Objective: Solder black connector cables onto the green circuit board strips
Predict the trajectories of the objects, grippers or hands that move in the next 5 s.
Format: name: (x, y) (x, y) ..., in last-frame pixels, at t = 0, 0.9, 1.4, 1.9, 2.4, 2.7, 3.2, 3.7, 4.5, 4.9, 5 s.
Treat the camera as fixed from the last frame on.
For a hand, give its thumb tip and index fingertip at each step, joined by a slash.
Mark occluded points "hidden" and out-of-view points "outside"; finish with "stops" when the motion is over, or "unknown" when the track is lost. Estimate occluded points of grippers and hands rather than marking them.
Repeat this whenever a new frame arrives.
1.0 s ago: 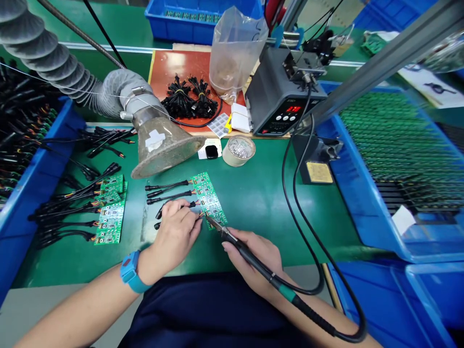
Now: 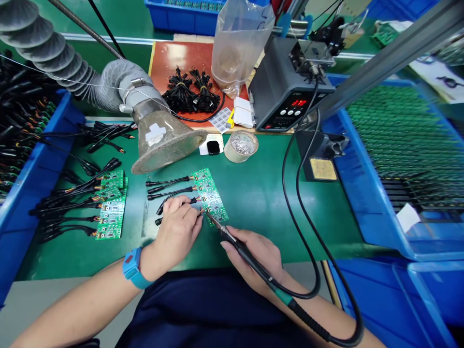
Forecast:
black and green soldering iron: (252, 259) (253, 256) (252, 257) (260, 257) (256, 254) (254, 252) (253, 251) (257, 251) (265, 242) (269, 235) (268, 235)
left hand: (200, 214)/(199, 220) (201, 215)/(204, 215) (202, 213)/(204, 216) (202, 214)/(203, 217) (203, 214)/(204, 218) (204, 214)/(204, 218) (204, 213)/(200, 220) (205, 213)/(200, 221) (204, 211)/(205, 214) (202, 211)/(209, 211) (203, 210)/(209, 211)
right hand: (227, 241)/(226, 231) (228, 237)/(226, 228) (228, 238)/(224, 228) (232, 236)/(231, 228) (229, 234)/(228, 227) (227, 234)/(227, 225) (227, 233)/(227, 225) (230, 231)/(229, 224) (236, 224)/(233, 220) (242, 218)/(240, 210) (242, 218)/(239, 211)

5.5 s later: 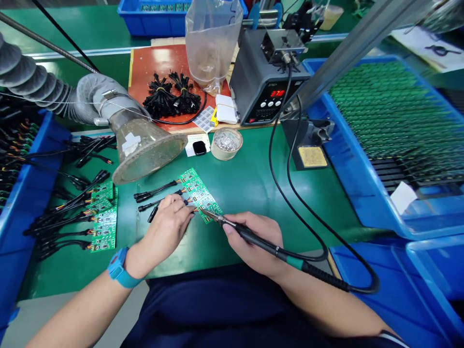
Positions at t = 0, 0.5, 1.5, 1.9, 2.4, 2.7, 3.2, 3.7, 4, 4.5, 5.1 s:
black and green soldering iron: (255, 240) (244, 232) (242, 233) (245, 233) (242, 231) (244, 232) (251, 220) (203, 155) (201, 151) (199, 148) (224, 174)
left hand: (193, 214)/(198, 210) (191, 213)/(196, 214) (192, 213)/(195, 215) (192, 213)/(194, 215) (191, 213)/(194, 216) (191, 213)/(194, 216) (192, 213)/(193, 217) (191, 215)/(193, 214) (191, 216)/(192, 217) (191, 216)/(192, 216) (112, 201)/(115, 199)
right hand: (227, 224)/(224, 222) (219, 221)/(214, 219) (217, 220)/(213, 219) (219, 218)/(215, 217) (217, 219)/(213, 217) (218, 220)/(214, 217) (226, 207)/(224, 190) (195, 158)/(195, 148) (194, 157)/(196, 148) (193, 154)/(194, 143) (209, 172)/(206, 163)

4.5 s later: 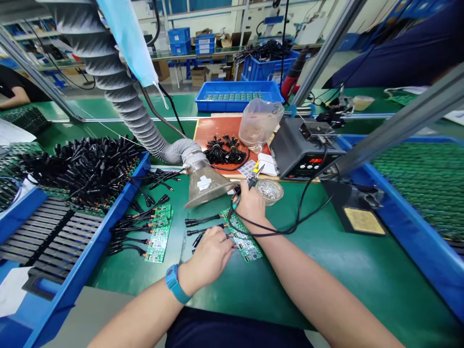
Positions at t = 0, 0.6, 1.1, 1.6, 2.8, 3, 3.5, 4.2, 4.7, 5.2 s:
black and green soldering iron: (245, 189) (270, 216) (277, 219) (285, 222) (272, 232) stops
black connector cable: hidden hidden (170, 172) (160, 204) (245, 248) (243, 246) (239, 245) (241, 249) (240, 247) (243, 250)
left hand: (235, 248)/(234, 249) (181, 216)/(183, 215) (171, 183)/(169, 189) (189, 189)/(184, 195) (260, 239)/(248, 238) (257, 232)/(252, 240) (256, 234)/(248, 236) (258, 235)/(247, 237) (254, 233)/(244, 233) (254, 234)/(244, 236)
right hand: (239, 193)/(240, 184) (256, 211)/(253, 203) (265, 215)/(260, 206) (271, 216)/(265, 206) (253, 231)/(250, 221) stops

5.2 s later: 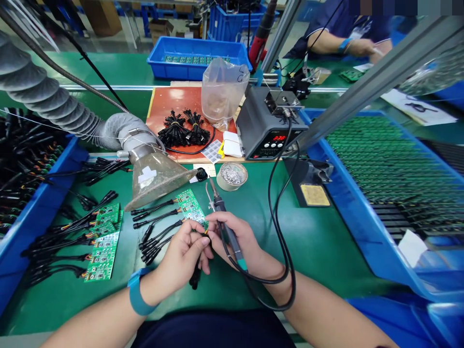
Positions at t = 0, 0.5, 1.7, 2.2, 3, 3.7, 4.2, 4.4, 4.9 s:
black connector cable: (199, 256) (197, 239) (198, 242) (194, 256) (191, 249) (190, 253) (191, 255) (191, 256) (189, 250)
left hand: (211, 235)/(203, 234) (203, 239)/(203, 238) (205, 234)/(202, 235) (198, 229)/(197, 236) (200, 223)/(195, 230) (202, 226)/(197, 233) (201, 226)/(199, 231) (203, 227)/(198, 233) (199, 225)/(193, 229)
right hand: (211, 231)/(205, 221) (208, 233)/(200, 222) (207, 230)/(209, 216) (201, 233)/(203, 220) (206, 229)/(205, 219) (205, 231)/(203, 222) (204, 233)/(201, 222) (205, 231)/(203, 222) (204, 229)/(203, 218)

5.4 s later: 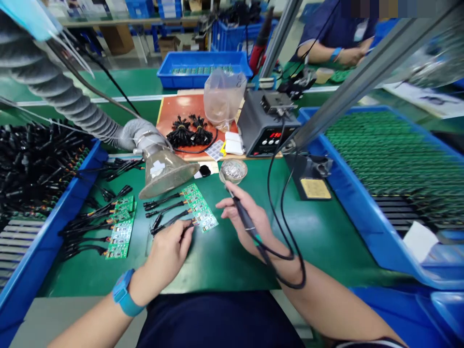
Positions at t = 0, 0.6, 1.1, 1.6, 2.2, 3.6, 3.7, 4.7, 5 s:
black and green soldering iron: (244, 215) (263, 264) (250, 268) (245, 266) (243, 267) (239, 269) stops
black connector cable: (183, 232) (190, 236) (190, 240) (191, 240) stops
left hand: (193, 229)/(194, 227) (197, 234)/(198, 235) (197, 234)/(196, 241) stops
right hand: (225, 206)/(224, 183) (238, 248)/(234, 242) (227, 253)/(223, 249) (221, 252)/(218, 244) (221, 253)/(219, 245) (217, 254)/(213, 243) stops

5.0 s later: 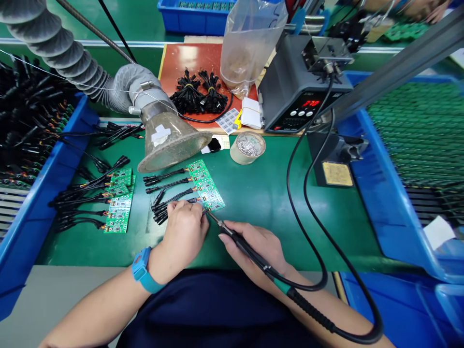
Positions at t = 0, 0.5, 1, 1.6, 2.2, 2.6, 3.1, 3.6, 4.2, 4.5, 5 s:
black and green soldering iron: (252, 253) (265, 253) (265, 254) (260, 253) (248, 248) (257, 251) (252, 248) (256, 250) (253, 246) (252, 244) (259, 244)
black connector cable: (198, 221) (198, 221) (198, 219) (180, 214) stops
right hand: (225, 236)/(221, 227) (234, 233)/(231, 225) (234, 233)/(230, 225) (229, 233)/(227, 228) (221, 231)/(220, 225) (226, 231)/(225, 222) (225, 230)/(223, 223) (227, 230)/(225, 222) (225, 226)/(222, 222) (224, 225)/(222, 219) (229, 223)/(226, 217)

